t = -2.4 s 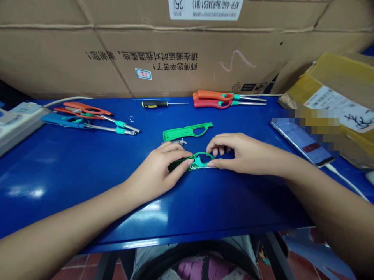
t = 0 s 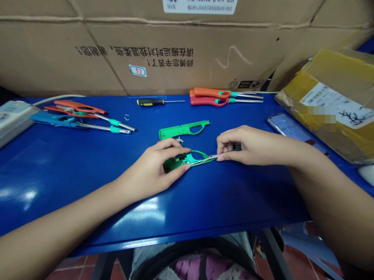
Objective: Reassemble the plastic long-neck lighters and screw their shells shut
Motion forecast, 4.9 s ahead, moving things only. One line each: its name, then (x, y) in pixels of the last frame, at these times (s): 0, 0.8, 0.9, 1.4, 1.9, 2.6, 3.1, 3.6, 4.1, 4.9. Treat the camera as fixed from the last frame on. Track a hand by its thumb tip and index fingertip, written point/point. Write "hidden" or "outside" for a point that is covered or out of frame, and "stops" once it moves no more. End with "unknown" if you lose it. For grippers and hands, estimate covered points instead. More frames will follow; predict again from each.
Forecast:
left hand: (189, 165)/(194, 152) (189, 165)/(195, 151) (190, 166)/(195, 151) (190, 168)/(195, 152) (189, 170)/(197, 158) (189, 169)/(199, 158) (191, 169)/(199, 157) (190, 171)/(198, 157) (190, 171)/(194, 167) (188, 171)/(198, 165)
right hand: (218, 159)/(223, 160) (218, 159)/(222, 160) (218, 160)/(223, 160) (221, 158)/(224, 160) (219, 161)/(223, 161) (220, 162)/(223, 158) (210, 159)/(214, 153) (218, 160)/(221, 158) (212, 161)/(211, 162) (215, 159)/(209, 162)

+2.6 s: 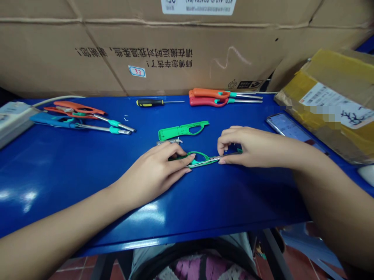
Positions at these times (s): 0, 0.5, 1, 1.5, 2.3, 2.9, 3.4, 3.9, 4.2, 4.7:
left hand: (188, 170)/(198, 158) (190, 169)/(198, 157) (189, 172)/(197, 158) (189, 171)/(193, 168) (187, 172)/(198, 166) (188, 171)/(199, 166) (191, 172)/(199, 165) (191, 171)/(198, 167) stops
right hand: (220, 162)/(223, 159) (209, 160)/(213, 153) (217, 161)/(220, 158) (211, 162)/(210, 162) (214, 159)/(208, 162) (208, 160)/(208, 165) (202, 162)/(206, 160) (201, 159)/(206, 160) (216, 160)/(210, 163) (221, 158)/(218, 163)

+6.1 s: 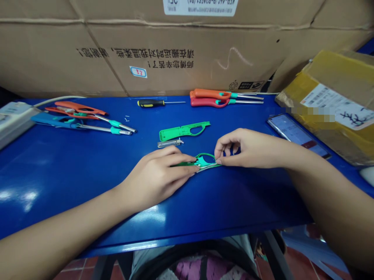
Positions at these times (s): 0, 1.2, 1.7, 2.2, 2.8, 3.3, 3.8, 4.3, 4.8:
open green lighter body with metal neck: (203, 163) (198, 165) (197, 165) stops
clear lighter fuel tank: (169, 143) (169, 143) (169, 143) (169, 142) (167, 145) (166, 150) (171, 150) (176, 156) (179, 162)
left hand: (191, 175)/(201, 171) (194, 173)/(199, 165) (193, 172)/(196, 161) (175, 147)/(171, 139) (173, 148)/(174, 144) (174, 150)/(170, 148) (177, 151)/(179, 147) (179, 162)/(178, 156) (185, 168)/(189, 161)
right hand: (220, 161)/(218, 163) (204, 166)/(201, 170) stops

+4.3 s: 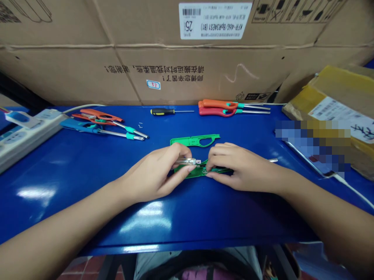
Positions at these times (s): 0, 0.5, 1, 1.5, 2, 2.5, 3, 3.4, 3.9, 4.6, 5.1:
clear lighter fuel tank: (187, 162) (189, 168) (188, 174) stops
left hand: (190, 168)/(189, 162) (194, 174)/(198, 167) (196, 178)/(197, 172) (196, 177)/(199, 171) (197, 178)/(198, 173) (197, 179)/(199, 173) (198, 181)/(201, 173) (199, 180)/(203, 172) stops

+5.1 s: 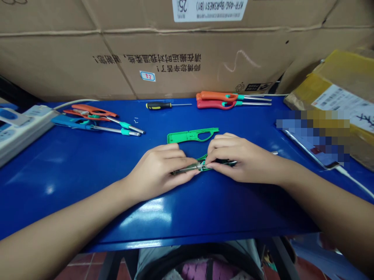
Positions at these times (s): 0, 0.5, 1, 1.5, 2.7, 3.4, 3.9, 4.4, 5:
clear lighter fuel tank: (186, 169) (186, 169) (187, 169) (187, 169) (191, 166) (194, 167) (193, 166) (192, 165) (190, 163)
left hand: (198, 173)/(202, 166) (198, 174)/(203, 167) (199, 174)/(204, 167) (199, 174)/(204, 168) (199, 175)/(196, 153) (193, 173)/(198, 158) (196, 175)/(199, 156) (194, 166)/(196, 154) (191, 161)/(196, 155)
right hand: (210, 165)/(209, 170) (210, 165)/(209, 171) (210, 166)/(208, 171) (209, 166)/(208, 170) (200, 170)/(197, 168) (204, 169)/(199, 167) (203, 171)/(196, 165) (210, 159)/(205, 153) (221, 157)/(225, 151)

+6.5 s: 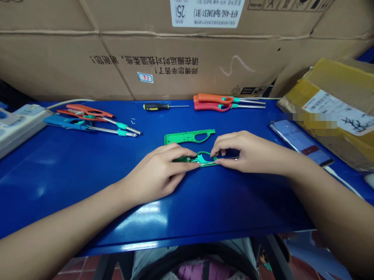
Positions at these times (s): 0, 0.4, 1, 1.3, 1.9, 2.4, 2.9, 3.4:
open green lighter body with metal neck: (203, 161) (204, 160) (203, 160) (202, 160) (201, 161) (200, 160) (198, 157) (200, 149)
green lighter shell cover: (189, 137) (189, 137) (189, 137) (189, 137) (189, 137) (189, 137) (189, 137) (190, 128)
left hand: (187, 168)/(202, 167) (186, 168)/(201, 166) (190, 175)/(204, 170) (190, 177)/(204, 170) (189, 170)/(197, 155) (188, 167)/(195, 153) (177, 145)/(175, 130) (174, 138)/(173, 124)
right hand: (221, 160)/(213, 161) (220, 159)/(212, 162) (220, 159)/(211, 162) (220, 160)/(211, 163) (226, 159)/(229, 159) (219, 161)/(227, 159) (216, 161)/(215, 155) (219, 123)/(220, 128)

